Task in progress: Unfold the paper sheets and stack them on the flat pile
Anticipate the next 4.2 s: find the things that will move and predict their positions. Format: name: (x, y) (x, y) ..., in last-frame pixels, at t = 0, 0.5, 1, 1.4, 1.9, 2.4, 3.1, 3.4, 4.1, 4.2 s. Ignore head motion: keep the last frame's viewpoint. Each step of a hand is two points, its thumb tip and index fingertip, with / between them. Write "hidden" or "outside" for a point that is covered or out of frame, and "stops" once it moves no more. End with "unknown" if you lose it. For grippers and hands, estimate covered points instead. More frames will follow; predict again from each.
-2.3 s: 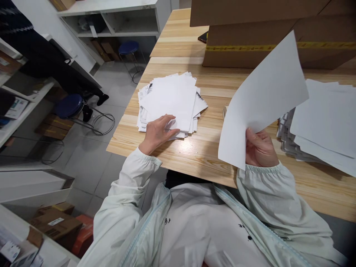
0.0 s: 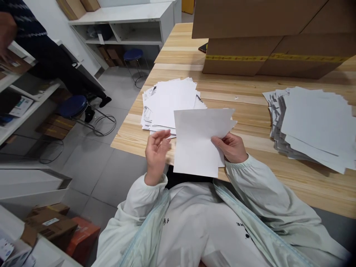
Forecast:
white paper sheet: (199, 141) (205, 141) (205, 144) (205, 147) (213, 138) (225, 134) (250, 162) (249, 159) (254, 164) (254, 163)
white paper sheet: (188, 140) (177, 138) (186, 141) (204, 147) (212, 139) (225, 137) (252, 162) (251, 159) (256, 163) (255, 163)
left hand: (171, 142)/(170, 133) (165, 132)/(176, 126) (164, 130)/(174, 125) (183, 132)/(190, 128) (192, 138)/(201, 134) (202, 140)/(201, 125) (245, 165)/(245, 157) (235, 162)/(242, 152) (234, 158)/(240, 148) (234, 158)/(240, 148)
right hand: (211, 139)/(212, 137) (232, 129)/(230, 138) unknown

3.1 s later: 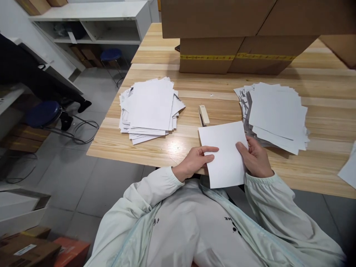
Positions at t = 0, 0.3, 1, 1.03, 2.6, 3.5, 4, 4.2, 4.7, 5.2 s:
white paper sheet: (225, 154) (224, 152) (227, 156) (227, 156) (261, 117) stops
set of white printed sheets: (151, 105) (151, 105) (151, 105) (151, 105) (151, 105) (150, 105) (146, 102) (143, 101) (136, 106) (155, 133)
left hand: (219, 158)/(220, 150) (212, 157)/(217, 146) (210, 153)/(216, 143) (210, 153)/(215, 142) (157, 129)/(153, 120) (160, 129)/(155, 121) (137, 115)/(133, 104) (134, 113)/(124, 100) (142, 128)/(151, 117) (169, 152)/(174, 147)
right hand: (237, 142)/(237, 136) (238, 145)/(243, 133) (194, 98)/(191, 99) (191, 100)/(188, 101) (234, 130)/(240, 115) (169, 123)/(169, 124) (167, 122)/(168, 124) (165, 120)/(168, 122) (166, 126)/(171, 129) (176, 136)/(183, 128)

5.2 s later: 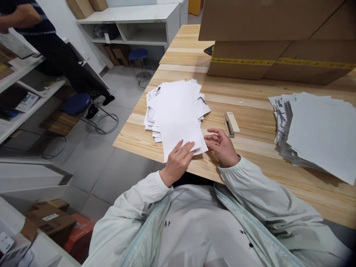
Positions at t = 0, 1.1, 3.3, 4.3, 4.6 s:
set of white printed sheets: (181, 133) (191, 146) (207, 137) (214, 148) (220, 142)
left hand: (191, 154)/(197, 150) (192, 170)/(198, 170) (177, 137)/(184, 135) (199, 149)/(206, 135) (202, 146)/(206, 140)
right hand: (203, 140)/(208, 132) (209, 140)/(215, 124) unknown

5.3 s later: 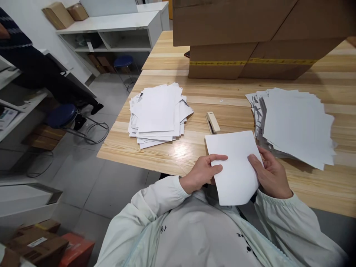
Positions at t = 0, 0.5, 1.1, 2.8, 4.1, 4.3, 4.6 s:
set of white printed sheets: (234, 165) (237, 164) (240, 162) (288, 127) stops
left hand: (225, 168)/(228, 158) (227, 166)/(230, 155) (224, 161)/(228, 149) (160, 126)/(160, 120) (149, 116)/(156, 110) (155, 118)/(162, 111) (158, 122)/(165, 118)
right hand: (249, 153)/(252, 145) (249, 150)/(253, 141) (245, 112)/(237, 107) (247, 133)/(252, 120) (174, 131)/(170, 124) stops

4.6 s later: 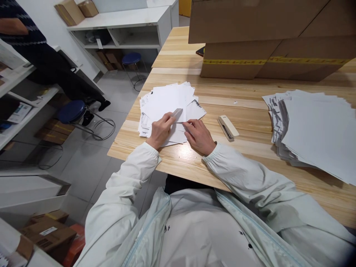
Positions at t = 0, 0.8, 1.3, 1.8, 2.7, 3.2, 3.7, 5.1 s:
set of white printed sheets: (170, 104) (170, 104) (176, 106) (195, 152) (199, 167) (308, 160) (224, 138) (196, 141)
white paper sheet: hidden hidden hidden hidden (194, 141) (191, 155) (159, 145) (165, 107)
left hand: (169, 122)/(176, 118) (176, 120)/(175, 122) (168, 121)/(170, 121) (200, 181)/(204, 183) (171, 151)/(179, 146) (174, 145)/(179, 141) (159, 144)/(164, 148) (204, 138)/(194, 128)
right hand: (186, 132)/(181, 124) (186, 132)/(182, 121) (194, 122)/(190, 120) (206, 150)/(220, 127) (214, 161)/(211, 160) (259, 134)/(250, 142) (233, 130)/(225, 134) (195, 153)/(201, 124)

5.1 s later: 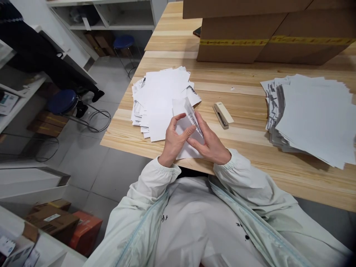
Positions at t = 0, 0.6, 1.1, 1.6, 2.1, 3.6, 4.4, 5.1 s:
set of white printed sheets: (187, 126) (189, 118) (199, 118) (194, 128) (196, 116) (206, 128) (248, 164) (249, 156)
left hand: (196, 124)/(186, 115) (182, 121)/(176, 124) (160, 118)/(158, 110) (173, 126)/(169, 112) (151, 123)/(169, 110) (188, 134)/(187, 130) (236, 172)/(242, 164) (229, 160)/(237, 151)
right hand: (187, 140)/(194, 110) (195, 145)/(209, 114) (212, 130)/(210, 126) (221, 128)/(213, 131) (214, 130)/(209, 126) (206, 137)/(213, 127) (267, 154)/(275, 138) (269, 155)/(269, 143)

